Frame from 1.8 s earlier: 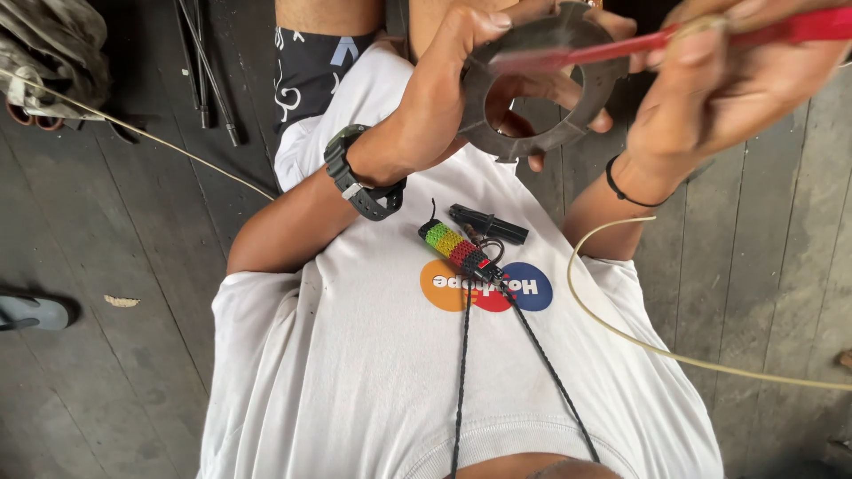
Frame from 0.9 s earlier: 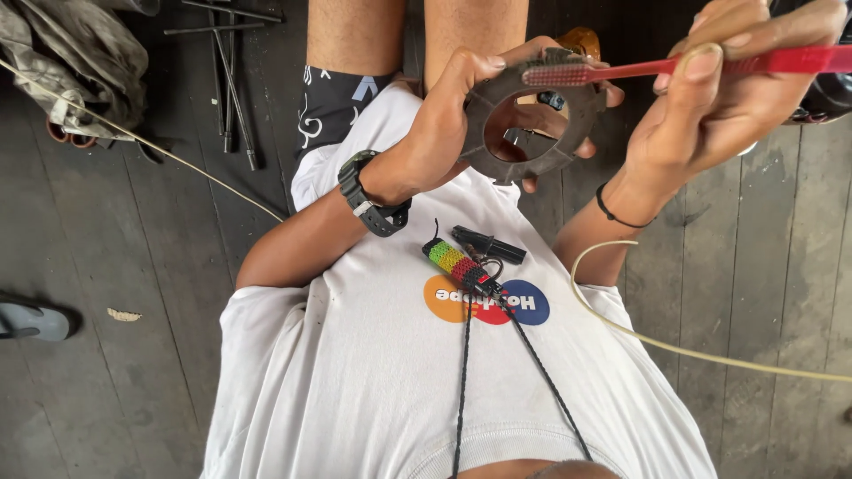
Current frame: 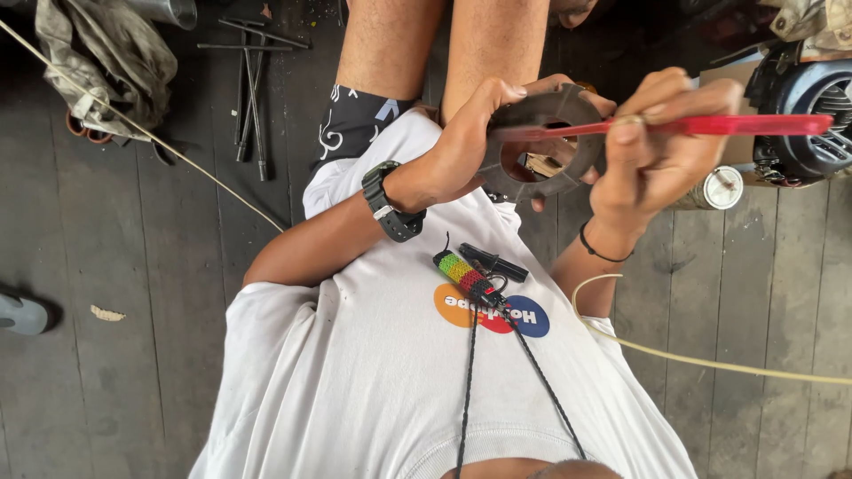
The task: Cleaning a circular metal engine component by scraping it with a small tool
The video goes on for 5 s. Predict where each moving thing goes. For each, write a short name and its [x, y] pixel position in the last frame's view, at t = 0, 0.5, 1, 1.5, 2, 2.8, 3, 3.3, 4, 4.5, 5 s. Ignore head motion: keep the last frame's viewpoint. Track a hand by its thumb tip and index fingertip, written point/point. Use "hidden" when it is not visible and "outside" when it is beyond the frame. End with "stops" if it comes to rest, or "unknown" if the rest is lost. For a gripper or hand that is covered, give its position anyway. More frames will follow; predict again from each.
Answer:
dark metal ring-shaped engine part: [543, 142] [538, 141] [538, 141] [538, 141] [534, 143] [437, 130] [420, 144] [398, 148] [421, 151] [429, 146] [427, 157]
red toothbrush: [662, 126] [673, 121] [703, 108] [711, 103] [684, 107] [543, 89] [535, 77] [491, 69] [516, 76] [530, 65] [538, 65]
left hand: [519, 95]/[595, 104] [512, 92]/[591, 101] [517, 90]/[597, 96] [518, 87]/[596, 97] [513, 91]/[592, 99] [398, 86]/[468, 82] [379, 98]/[452, 87] [347, 100]/[424, 86] [382, 107]/[451, 101] [388, 106]/[451, 104] [392, 111]/[457, 100]
right hand: [647, 108]/[676, 102] [656, 99]/[681, 102] [683, 92]/[709, 90] [680, 84]/[705, 86] [646, 93]/[674, 90] [519, 80]/[547, 75] [503, 72]/[523, 72] [469, 65]/[489, 63] [490, 68]/[504, 74] [514, 60]/[526, 62] [509, 56]/[535, 68]

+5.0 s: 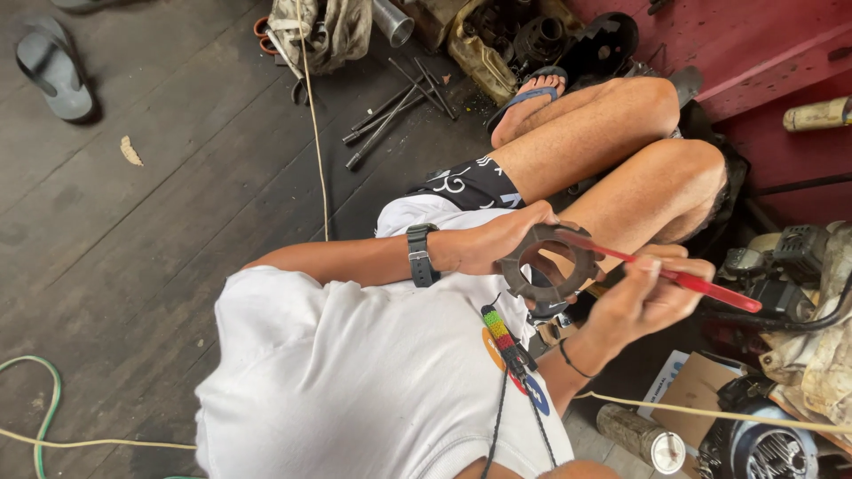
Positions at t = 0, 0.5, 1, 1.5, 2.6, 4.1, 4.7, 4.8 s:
left hand: [560, 221]/[593, 248] [556, 226]/[593, 252] [552, 223]/[593, 257] [556, 225]/[597, 257] [558, 223]/[587, 256] [559, 235]/[593, 266] [555, 229]/[593, 262] [553, 228]/[593, 258]
right hand: [648, 252]/[650, 270] [651, 254]/[654, 271] [650, 256]/[652, 264] [655, 259]/[656, 264] [645, 260]/[647, 269] [650, 273]/[655, 277] [653, 268]/[656, 279] [657, 267]/[659, 278]

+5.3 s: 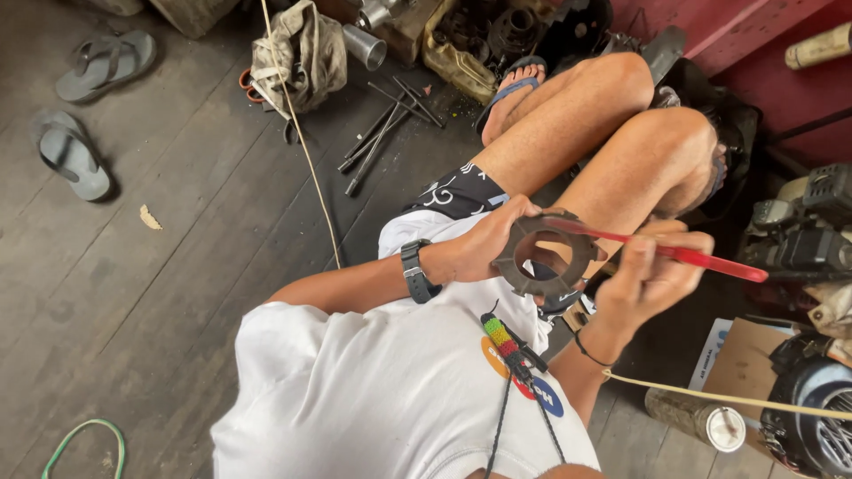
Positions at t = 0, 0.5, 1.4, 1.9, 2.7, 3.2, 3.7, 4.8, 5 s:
red toothbrush: [656, 247] [652, 251] [661, 249] [661, 242] [665, 239] [650, 233] [651, 232] [654, 232] [638, 234]
left hand: [542, 212]/[571, 230] [538, 213]/[582, 226] [537, 210]/[576, 225] [537, 207]/[585, 224] [537, 204]/[588, 221] [527, 202]/[576, 220] stops
right hand: [647, 235]/[651, 246] [644, 237]/[652, 246] [638, 234]/[650, 242] [644, 230]/[651, 238] [647, 225]/[650, 235] [633, 220]/[636, 230] [632, 222]/[634, 227] [639, 225]/[643, 231] [627, 221]/[635, 228]

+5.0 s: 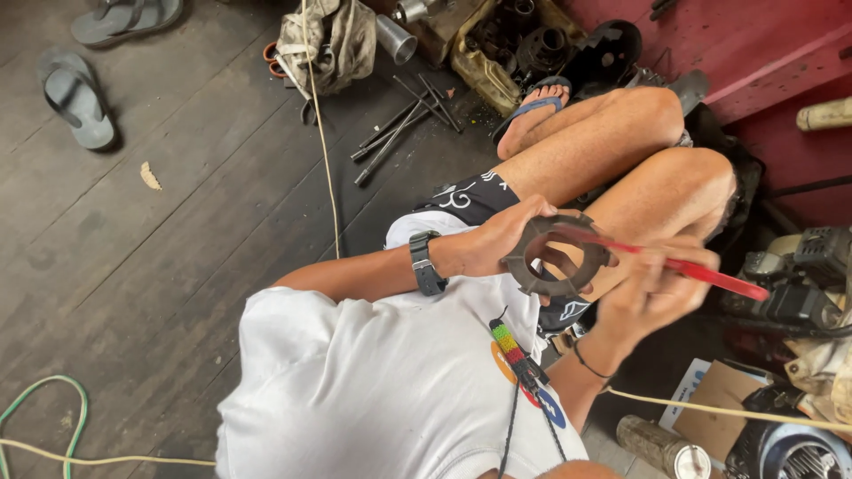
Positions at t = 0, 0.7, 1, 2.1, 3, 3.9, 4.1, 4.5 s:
red toothbrush: [660, 259] [644, 260] [642, 261] [641, 260] [673, 265] [652, 266] [686, 269] [639, 264]
right hand: [653, 245]/[657, 254] [644, 247]/[649, 254] [643, 246]/[649, 256] [643, 249]/[649, 256] [664, 248]/[663, 258] [644, 254]/[654, 260] [678, 253]/[672, 262] [643, 251]/[645, 261]

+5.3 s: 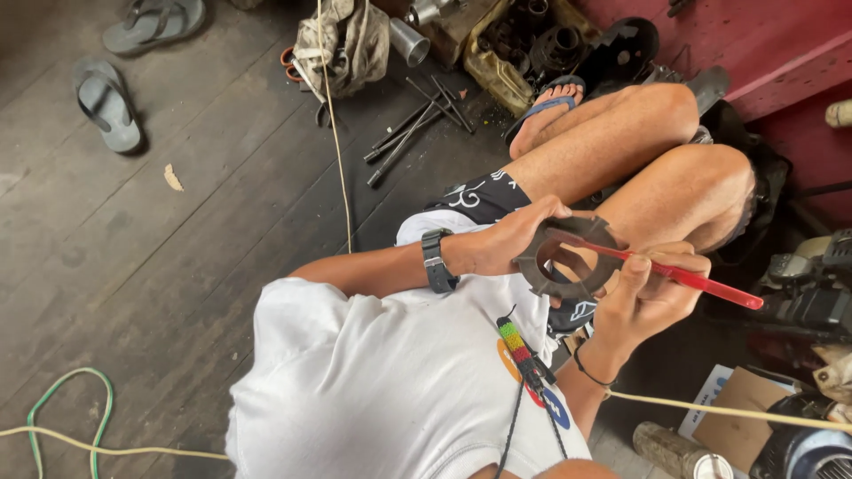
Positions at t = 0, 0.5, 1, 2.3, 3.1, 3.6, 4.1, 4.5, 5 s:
red toothbrush: [655, 267] [672, 269] [683, 266] [655, 265] [672, 266] [668, 270] [658, 269] [706, 286] [697, 277]
right hand: [658, 253]/[662, 262] [672, 255]/[671, 265] [674, 254]/[673, 261] [644, 250]/[654, 255] [656, 254]/[666, 262] [660, 255]/[664, 266] [656, 254]/[662, 264] [703, 271]/[698, 278] [683, 261]/[683, 267]

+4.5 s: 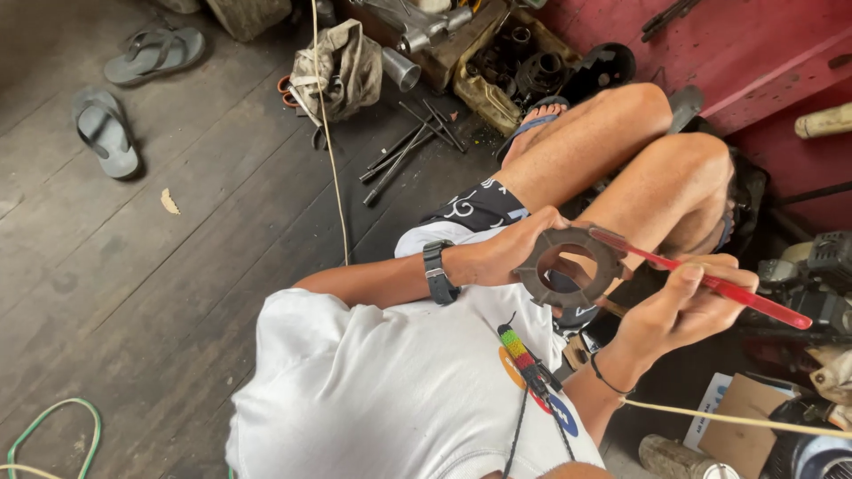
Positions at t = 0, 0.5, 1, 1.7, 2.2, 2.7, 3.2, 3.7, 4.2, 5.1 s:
red toothbrush: [699, 278] [689, 270] [682, 275] [652, 277] [664, 269] [669, 269] [689, 275] [699, 273] [684, 275] [647, 279]
left hand: [562, 226]/[611, 248] [558, 221]/[604, 239] [586, 224]/[619, 242] [571, 231]/[616, 251] [570, 220]/[601, 241] [574, 220]/[593, 226] [574, 224]/[617, 242] [564, 225]/[585, 249] [559, 232]/[612, 252] [574, 229]/[604, 249]
right hand: [693, 263]/[690, 272] [674, 255]/[675, 261] [661, 258]/[659, 268] [647, 260]/[654, 269] [666, 250]/[662, 261] [624, 244]/[630, 248] [651, 246]/[656, 251] [693, 259]/[694, 267] [673, 263]/[674, 273] [643, 264]/[647, 276]

